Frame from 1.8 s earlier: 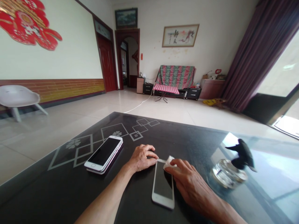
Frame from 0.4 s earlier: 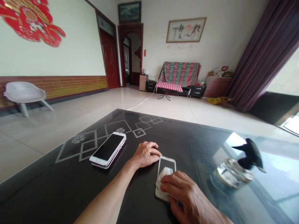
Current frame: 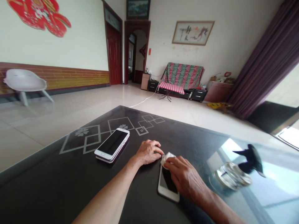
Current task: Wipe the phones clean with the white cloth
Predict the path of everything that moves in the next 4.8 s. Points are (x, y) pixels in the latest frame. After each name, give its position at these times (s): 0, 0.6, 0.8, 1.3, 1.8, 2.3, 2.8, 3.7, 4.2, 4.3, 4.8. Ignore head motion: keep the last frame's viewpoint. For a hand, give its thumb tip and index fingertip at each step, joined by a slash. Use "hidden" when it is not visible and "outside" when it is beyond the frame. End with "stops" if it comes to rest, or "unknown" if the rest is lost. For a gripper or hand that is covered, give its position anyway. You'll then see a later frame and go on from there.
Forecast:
white cloth: (167, 159) (164, 170) (163, 181) (164, 169) (163, 185) (177, 188) (168, 188) (180, 186) (180, 174) (179, 170) (178, 162)
right hand: (173, 170)/(163, 168) (172, 185)/(158, 178) (170, 191)/(158, 184) (169, 182)/(156, 175) (172, 206)/(156, 198) (185, 205)/(174, 199) (177, 208)/(165, 206) (189, 201)/(180, 200) (187, 189)/(174, 177) (185, 183)/(174, 172) (183, 174)/(174, 165)

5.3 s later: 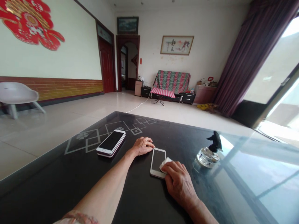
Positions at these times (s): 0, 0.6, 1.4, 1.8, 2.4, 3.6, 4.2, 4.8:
white cloth: (165, 164) (164, 165) (161, 160) (160, 161) (157, 146) (156, 152) (158, 149) (155, 159)
right hand: (168, 172)/(161, 171) (167, 173)/(163, 175) (165, 171)/(156, 168) (165, 171)/(155, 169) (161, 154)/(153, 152) (162, 163)/(151, 158) (165, 157)/(155, 154) (164, 167)/(154, 169)

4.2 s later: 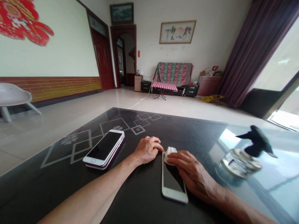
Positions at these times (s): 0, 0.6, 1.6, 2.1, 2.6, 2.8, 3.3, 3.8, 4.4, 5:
white smartphone: (173, 176) (172, 175) (175, 176) (175, 174) (172, 173) (173, 173) (174, 173) (172, 171) (169, 151) (166, 148)
white cloth: (170, 154) (169, 172) (179, 155) (179, 154) (181, 151) (182, 149) (182, 152) (179, 151) (185, 146) (184, 149)
left hand: (155, 148)/(163, 151) (155, 148)/(163, 151) (169, 208)/(175, 153) (166, 201)/(174, 151) (161, 199)/(175, 151) (159, 199)/(175, 150) (162, 199)/(177, 150) (162, 194)/(173, 148) (169, 163)/(169, 139) (168, 159)/(160, 134)
right hand: (181, 166)/(167, 162) (185, 186)/(170, 189) (186, 168)/(175, 165) (186, 165)/(175, 162) (189, 160)/(179, 156) (191, 157)/(181, 153) (192, 152)/(182, 151) (189, 158)/(179, 155) (194, 150)/(185, 147) (190, 152)/(182, 147)

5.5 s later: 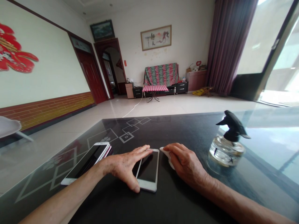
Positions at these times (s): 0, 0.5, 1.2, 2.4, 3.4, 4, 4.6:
white smartphone: (149, 169) (149, 160) (146, 155) (147, 157) (149, 160) (150, 161) (145, 153)
white cloth: (167, 155) (168, 154) (168, 150) (166, 159) (168, 157) (168, 158) (164, 162)
left hand: (134, 193)/(152, 150) (154, 171)/(151, 145) (150, 167)/(155, 142) (151, 167)/(156, 146) (154, 172)/(160, 150) (154, 175)/(160, 151) (152, 164)/(153, 147)
right hand: (172, 152)/(164, 150) (173, 150)/(165, 148) (174, 146)/(167, 142) (168, 153)/(161, 150) (170, 150)/(163, 147) (170, 152)/(163, 148) (166, 157)/(159, 152)

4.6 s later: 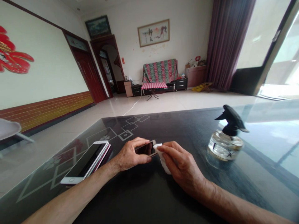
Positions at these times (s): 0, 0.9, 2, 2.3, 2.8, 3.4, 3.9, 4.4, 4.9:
white smartphone: (144, 150) (151, 161) (150, 161) (147, 164) (153, 168) (157, 167) (157, 167) stops
white cloth: (162, 158) (167, 152) (166, 152) (165, 151) (168, 158) (162, 150) (164, 151) (162, 163) (156, 166)
left hand: (151, 160)/(152, 144) (156, 174)/(160, 150) (159, 171)/(153, 148) (147, 177)/(145, 153) (160, 194)/(141, 159) (168, 192)/(151, 173) (166, 192)/(151, 172) (167, 190)/(152, 172) (162, 186)/(151, 173)
right hand: (165, 153)/(157, 149) (170, 144)/(164, 142) (170, 145)/(163, 142) (168, 146)/(161, 141) (171, 153)/(167, 147) (167, 154)/(162, 149) (170, 157)/(163, 152) (169, 165)/(163, 166) (161, 171)/(155, 171)

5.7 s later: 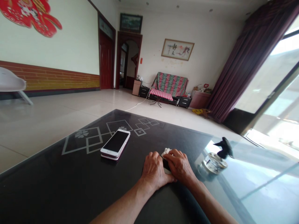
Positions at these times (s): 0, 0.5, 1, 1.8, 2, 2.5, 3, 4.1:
white cloth: (166, 152) (168, 149) (168, 151) (164, 162) (165, 164) (168, 166) (172, 166) (178, 148)
left hand: (176, 181)/(163, 162) (175, 181)/(163, 163) (167, 174)/(164, 164) (162, 172)/(164, 166) (160, 172)/(164, 165) (157, 169)/(163, 163) stops
right hand: (169, 159)/(163, 157) (170, 152)/(165, 150) (172, 158)/(166, 156) (169, 170)/(163, 172) (172, 171)/(168, 174) (174, 172)/(172, 176) (181, 174)/(173, 176) (181, 154)/(174, 153)

